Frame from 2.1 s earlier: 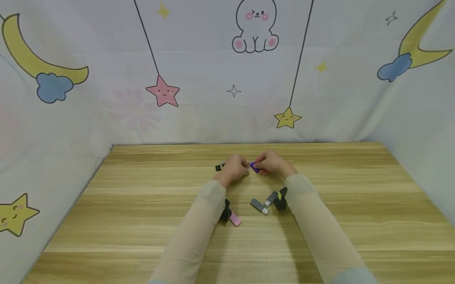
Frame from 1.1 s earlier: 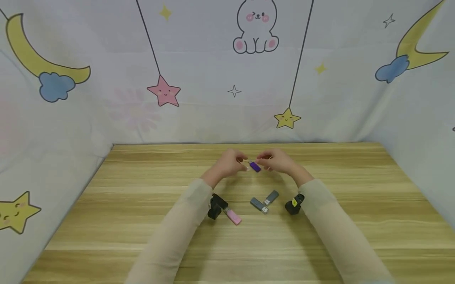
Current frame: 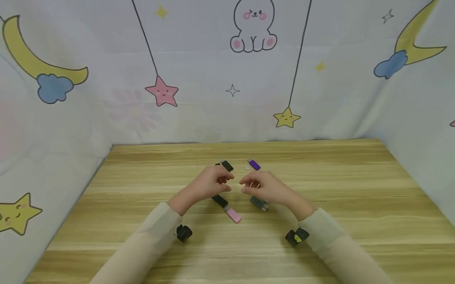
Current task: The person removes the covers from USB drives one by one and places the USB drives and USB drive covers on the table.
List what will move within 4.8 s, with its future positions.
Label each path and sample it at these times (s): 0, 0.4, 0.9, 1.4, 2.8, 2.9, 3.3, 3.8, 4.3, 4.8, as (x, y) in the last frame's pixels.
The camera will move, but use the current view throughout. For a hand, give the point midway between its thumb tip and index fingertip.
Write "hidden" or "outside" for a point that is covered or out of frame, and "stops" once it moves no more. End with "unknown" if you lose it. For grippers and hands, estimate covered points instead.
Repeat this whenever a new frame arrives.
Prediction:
pink USB drive: (234, 215) (234, 215) (234, 215) (233, 214) (237, 203) (238, 202) (243, 200) (246, 207) (247, 214) (247, 217)
clear USB cover: (227, 208) (227, 208) (227, 208) (228, 209) (230, 201) (231, 200) (234, 199) (239, 207) (240, 214) (241, 217)
left hand: (229, 183) (224, 194) (223, 208) (226, 211) (228, 202) (229, 201) (233, 200) (238, 208) (241, 213) (242, 217)
right hand: (237, 186) (231, 198) (228, 208) (228, 215) (232, 203) (233, 202) (236, 200) (235, 206) (237, 213) (238, 217)

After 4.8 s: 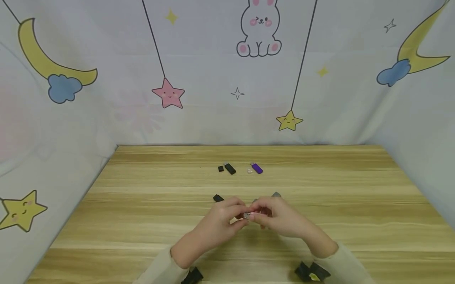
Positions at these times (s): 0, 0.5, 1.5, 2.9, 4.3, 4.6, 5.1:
pink USB drive: (254, 215) (252, 217) (249, 217) (258, 202) (287, 152) stops
clear USB cover: (247, 215) (245, 217) (241, 218) (247, 201) (269, 155) (273, 151) hidden
left hand: (248, 215) (247, 217) (239, 220) (247, 203) (266, 156) (271, 153) (270, 155)
right hand: (243, 216) (242, 218) (238, 216) (249, 202) (279, 152) stops

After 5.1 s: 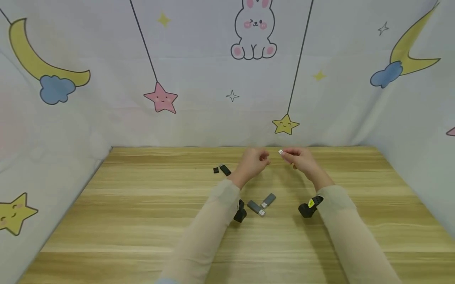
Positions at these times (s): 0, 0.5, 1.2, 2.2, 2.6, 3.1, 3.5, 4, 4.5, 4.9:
pink USB drive: (283, 153) (280, 161) (282, 170) stops
left hand: (265, 158) (268, 167) (269, 170) (270, 174) (271, 173) (270, 167) (259, 163) (236, 180) (225, 196) (219, 204)
right hand: (276, 152) (274, 161) (273, 166) (274, 168) (274, 168) (277, 162) (274, 160) (254, 173) (240, 189) (231, 200)

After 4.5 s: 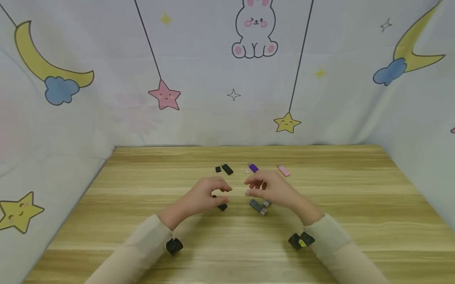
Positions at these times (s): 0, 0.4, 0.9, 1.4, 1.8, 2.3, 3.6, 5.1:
black USB drive: (222, 206) (222, 206) (219, 204) (218, 204) (217, 204) (219, 203) (233, 193) (237, 196)
black USB cover: (214, 197) (214, 197) (213, 199) (214, 198) (212, 199) (211, 199) (226, 194) (233, 196)
left hand: (227, 194) (221, 203) (216, 201) (216, 201) (216, 202) (216, 203) (229, 196) (234, 199)
right hand: (241, 188) (233, 198) (222, 201) (218, 203) (217, 205) (218, 206) (229, 191) (230, 196)

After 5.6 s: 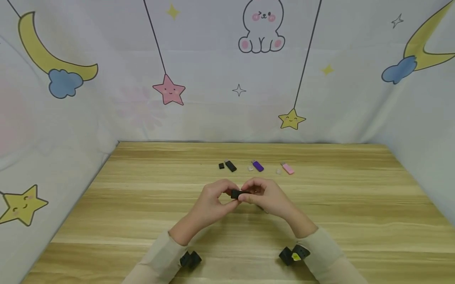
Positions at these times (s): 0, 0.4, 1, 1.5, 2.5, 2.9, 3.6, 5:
black USB drive: (243, 194) (245, 194) (244, 201) (244, 202) (244, 203) (245, 202) (242, 203) (244, 197)
black USB cover: (235, 194) (236, 194) (236, 201) (234, 203) (234, 205) (234, 204) (232, 203) (231, 198)
left hand: (237, 196) (237, 196) (239, 203) (237, 205) (235, 207) (236, 206) (237, 206) (234, 202)
right hand: (236, 193) (239, 193) (236, 200) (234, 202) (232, 204) (233, 203) (232, 203) (230, 199)

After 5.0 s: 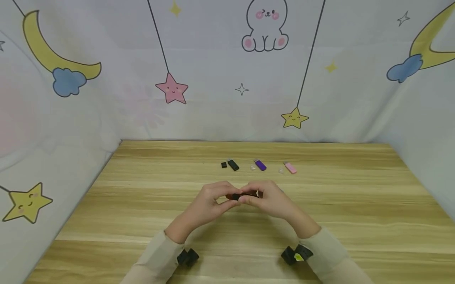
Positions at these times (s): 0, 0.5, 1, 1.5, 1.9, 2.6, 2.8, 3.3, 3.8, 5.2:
black USB drive: (247, 195) (243, 189) (241, 183) (241, 177) (241, 174) (239, 174) (238, 175) (237, 180) stops
black USB cover: (235, 196) (231, 189) (227, 180) (223, 174) (221, 172) (223, 171) (223, 172) (225, 176) (225, 180) (226, 181)
left hand: (238, 200) (234, 191) (229, 182) (225, 176) (222, 173) (223, 172) (223, 174) (224, 177) (223, 180) (225, 181)
right hand: (234, 197) (232, 191) (233, 184) (233, 175) (234, 169) (232, 170) (231, 171) (230, 175) stops

